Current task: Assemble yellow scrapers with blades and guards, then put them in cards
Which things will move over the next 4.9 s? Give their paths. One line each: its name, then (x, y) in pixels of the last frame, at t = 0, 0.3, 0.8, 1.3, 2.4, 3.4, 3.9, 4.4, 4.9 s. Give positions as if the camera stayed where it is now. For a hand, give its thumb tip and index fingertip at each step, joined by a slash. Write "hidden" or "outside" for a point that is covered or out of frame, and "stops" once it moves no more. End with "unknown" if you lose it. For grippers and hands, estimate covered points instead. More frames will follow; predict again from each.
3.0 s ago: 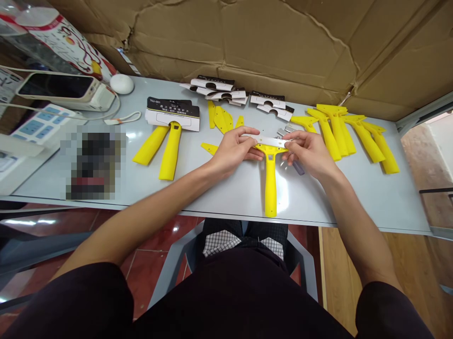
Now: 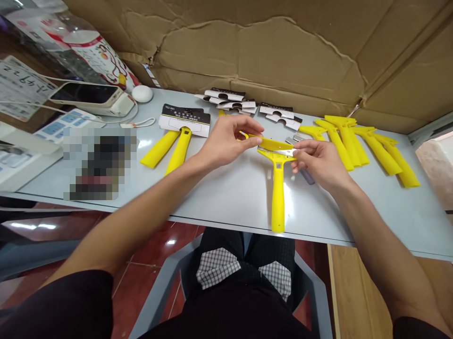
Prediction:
metal scraper blade: (282, 153) (283, 152) (286, 152) hidden hidden hidden hidden hidden (282, 140)
yellow blade guard plate: (272, 144) (276, 144) (278, 145) (277, 151) (282, 148) stops
left hand: (264, 142)/(261, 134) (272, 143)/(260, 139) (267, 136)/(255, 135) (265, 143)/(260, 138) (267, 142)/(263, 139) (267, 145)/(260, 137) (267, 146)/(260, 137) (266, 144)/(261, 135) (268, 144)/(267, 150)
right hand: (287, 154)/(291, 150) (287, 152)/(290, 150) (287, 152)/(292, 149) (289, 152)/(292, 148) (291, 151)/(295, 145) (292, 151)/(293, 147) (292, 149)/(292, 147) (292, 152)/(293, 146) (293, 152)/(297, 140)

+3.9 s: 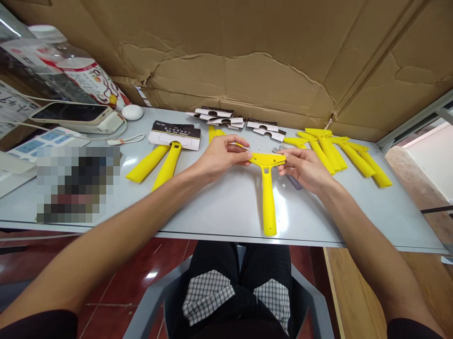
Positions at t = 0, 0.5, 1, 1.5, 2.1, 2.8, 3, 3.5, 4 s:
yellow scraper handle: (268, 193) (268, 193) (268, 190) (268, 191) (262, 182) (264, 187) (264, 187) (265, 189) (270, 198)
metal scraper blade: hidden hidden (268, 150) (269, 151) (261, 144) (264, 148) (264, 148) (265, 149) (263, 157)
yellow blade guard plate: (268, 159) (268, 160) (267, 157) (268, 158) (261, 151) (264, 154) (264, 155) (265, 157) (266, 164)
left hand: (254, 156)/(248, 148) (254, 154)/(249, 146) (255, 154)/(255, 160) (257, 153)/(256, 159) (249, 146)/(249, 152) (253, 150)/(252, 156) (254, 150)/(253, 156) (254, 151)/(254, 156) (260, 158)/(261, 165)
right hand: (277, 157)/(277, 156) (276, 159)/(278, 155) (279, 160)/(281, 150) (277, 160)/(281, 152) (296, 164)/(290, 164) (295, 164)/(290, 168) (297, 164)/(290, 166) (297, 166)/(292, 168) (272, 162)/(267, 165)

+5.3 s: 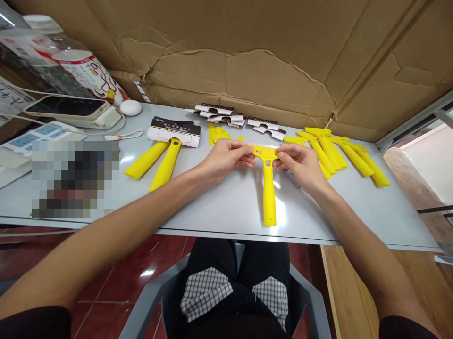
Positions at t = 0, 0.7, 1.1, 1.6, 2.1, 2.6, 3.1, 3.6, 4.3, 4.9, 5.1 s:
yellow scraper handle: (269, 185) (268, 184) (267, 187) (267, 189) (266, 190) (267, 189) (267, 188) (267, 188) (262, 181) (259, 182) (256, 180)
left hand: (255, 148)/(255, 154) (246, 152)/(256, 139) (256, 155)/(259, 153) (250, 153)/(253, 157) (250, 155)/(254, 159) (250, 154)/(254, 158) (248, 154)/(254, 157) (246, 156)/(255, 156) (267, 167)/(263, 144) (269, 176)/(261, 152) (267, 173)/(259, 150)
right hand: (273, 153)/(275, 152) (273, 154)/(277, 153) (272, 155)/(275, 154) (272, 156)/(273, 155) (271, 156)/(273, 156) (271, 157)/(273, 155) (271, 157)/(274, 155) (272, 156)/(275, 154) (277, 153)/(283, 145) (276, 154)/(282, 146) (283, 146)/(287, 144)

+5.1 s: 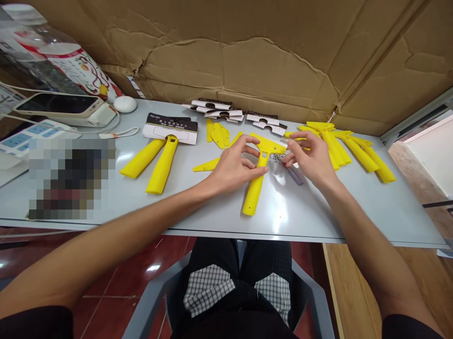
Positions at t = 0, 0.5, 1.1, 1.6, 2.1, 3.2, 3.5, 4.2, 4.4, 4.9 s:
yellow scraper handle: (257, 177) (253, 170) (252, 171) (251, 170) (243, 169) (239, 177) (240, 177) (242, 184) (242, 187) (243, 190)
metal scraper blade: (270, 137) (263, 129) (263, 130) (263, 128) (264, 132) (256, 135) (257, 135) (260, 140) (261, 142) (267, 149)
yellow blade guard plate: (268, 144) (262, 137) (261, 137) (262, 136) (263, 139) (255, 143) (255, 143) (257, 148) (259, 150) (264, 157)
left hand: (268, 170)/(259, 146) (262, 162)/(252, 138) (262, 164)/(252, 139) (260, 165)/(253, 139) (253, 163)/(256, 137) (260, 161)/(253, 160) (260, 161)/(256, 157) (266, 166)/(257, 167) (265, 170)/(259, 174) (267, 176)/(264, 179)
right hand: (284, 141)/(289, 139) (289, 167)/(284, 159) (296, 157)/(293, 154) (290, 159)/(285, 161) (285, 153)/(282, 156) (276, 156)/(277, 156) (277, 155)/(277, 155) (273, 157)/(274, 160) (272, 159)/(275, 162) (269, 166)/(280, 160)

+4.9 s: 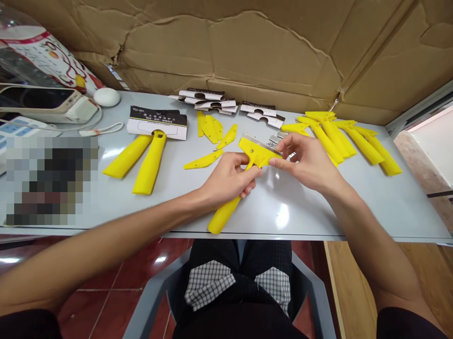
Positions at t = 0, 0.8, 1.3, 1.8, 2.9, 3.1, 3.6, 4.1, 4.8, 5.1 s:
yellow scraper handle: (237, 188) (239, 184) (233, 174) (234, 177) (236, 181) stops
metal scraper blade: (262, 143) (259, 137) (245, 126) (247, 132) (248, 137) stops
yellow blade guard plate: (259, 152) (256, 147) (244, 135) (246, 140) (247, 144) stops
purple-handled screwdriver: hidden hidden (296, 149) (296, 140) (292, 149) (291, 143) (289, 149) (286, 144) stops
left hand: (263, 172)/(260, 176) (267, 163)/(258, 167) (255, 147)/(247, 152) (255, 153)/(248, 157) stops
right hand: (265, 161)/(277, 155) (269, 155)/(271, 146) (293, 154)/(296, 148) (293, 146)/(286, 142) (289, 152)/(279, 150) (288, 148)/(280, 151) (287, 148)/(277, 152) (286, 141)/(280, 142) (288, 151)/(279, 143) (292, 146)/(288, 145)

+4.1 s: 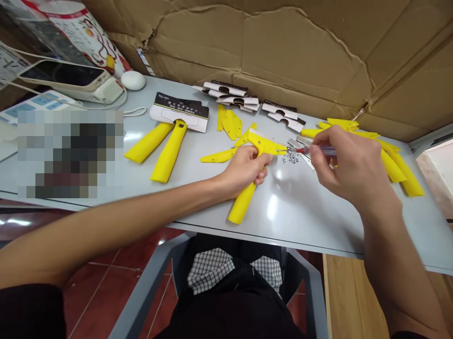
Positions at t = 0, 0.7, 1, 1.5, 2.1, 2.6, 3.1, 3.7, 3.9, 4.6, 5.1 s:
purple-handled screwdriver: (311, 151) (312, 154) (315, 152) (317, 152) (319, 152) stops
right hand: (312, 148)/(304, 148) (313, 159)/(306, 149) (318, 154)/(315, 153) (315, 152)/(314, 154) (318, 158)/(322, 154) (312, 155)/(319, 154) (322, 159)/(318, 172) (320, 154)/(322, 159) (317, 158)/(316, 161) (316, 156)/(323, 156) (319, 156)/(322, 152)

